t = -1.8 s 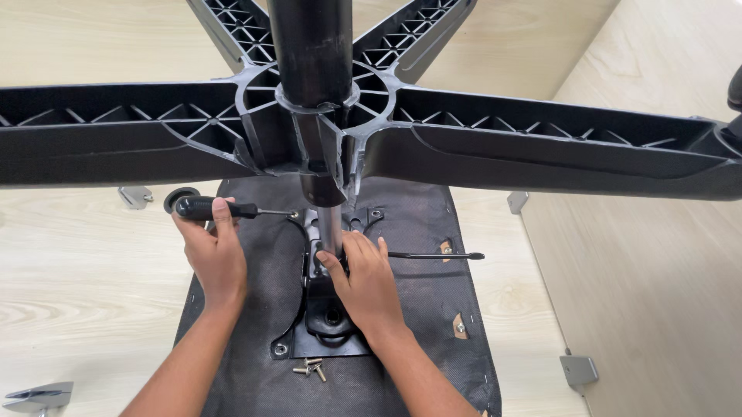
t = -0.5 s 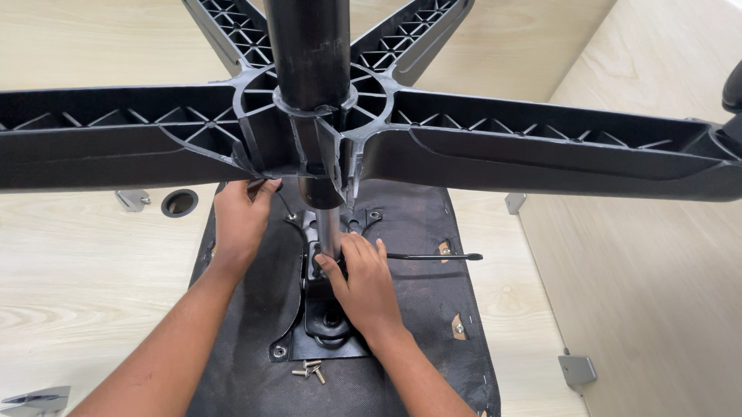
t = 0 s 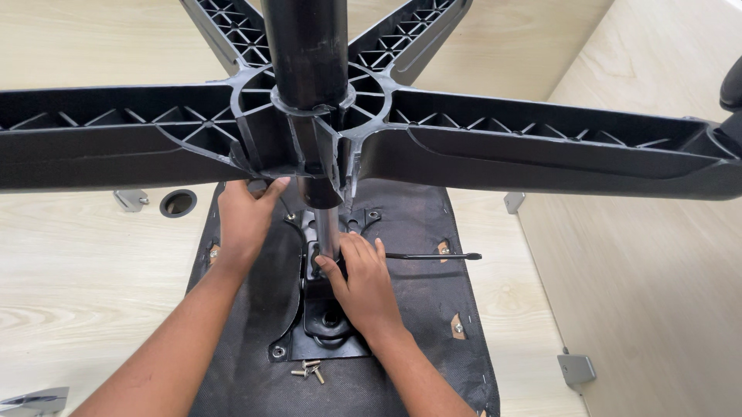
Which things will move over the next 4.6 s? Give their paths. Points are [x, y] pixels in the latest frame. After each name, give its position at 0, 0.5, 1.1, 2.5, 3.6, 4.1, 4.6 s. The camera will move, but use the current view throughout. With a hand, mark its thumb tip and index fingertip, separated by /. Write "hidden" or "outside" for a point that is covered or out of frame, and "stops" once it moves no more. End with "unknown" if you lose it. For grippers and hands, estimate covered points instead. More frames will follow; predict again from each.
left hand: [286, 183]/[276, 195] [283, 180]/[283, 185] [280, 182]/[274, 186] [279, 179]/[267, 176] [290, 181]/[277, 183] [278, 179]/[276, 184] [291, 180]/[283, 186]

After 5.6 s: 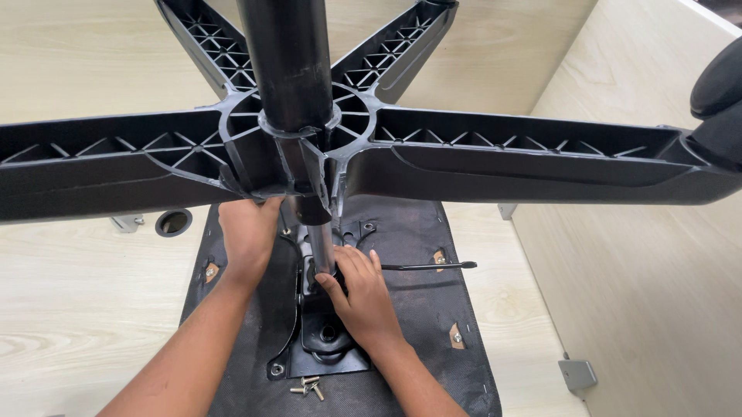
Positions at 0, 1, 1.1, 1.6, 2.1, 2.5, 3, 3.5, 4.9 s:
black-handled screwdriver: [271, 203] [267, 207] [268, 203] [272, 203] [267, 207] [269, 207] [259, 208] stops
left hand: [281, 189]/[271, 191] [264, 192]/[261, 182] [275, 193]/[272, 186] [284, 195]/[282, 193] [283, 195]/[277, 194] [285, 202]/[273, 204] [267, 200]/[268, 198] stops

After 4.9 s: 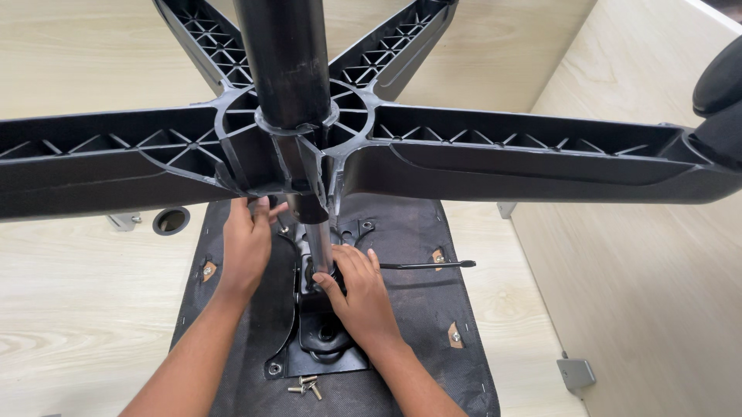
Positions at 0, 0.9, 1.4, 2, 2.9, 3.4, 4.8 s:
left hand: [265, 196]/[267, 191] [275, 202]/[261, 194] [273, 196]/[262, 188] [281, 199]/[269, 192] [277, 199]/[280, 194] [283, 204]/[272, 195] [282, 208]/[281, 200]

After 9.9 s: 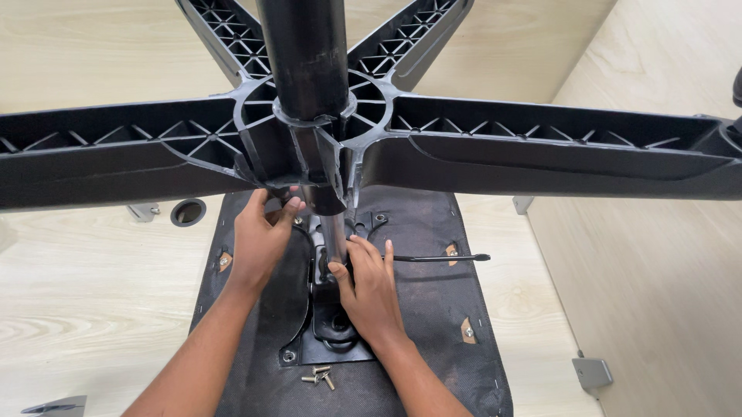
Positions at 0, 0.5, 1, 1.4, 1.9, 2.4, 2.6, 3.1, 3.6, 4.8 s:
left hand: [299, 202]/[293, 195] [298, 197]/[288, 187] [302, 201]/[290, 195] [280, 192]/[283, 186] [288, 194]/[276, 187] [292, 195]/[279, 190] [294, 197]/[284, 188] [292, 198]/[283, 193] [285, 195]/[287, 196] [289, 200]/[292, 198]

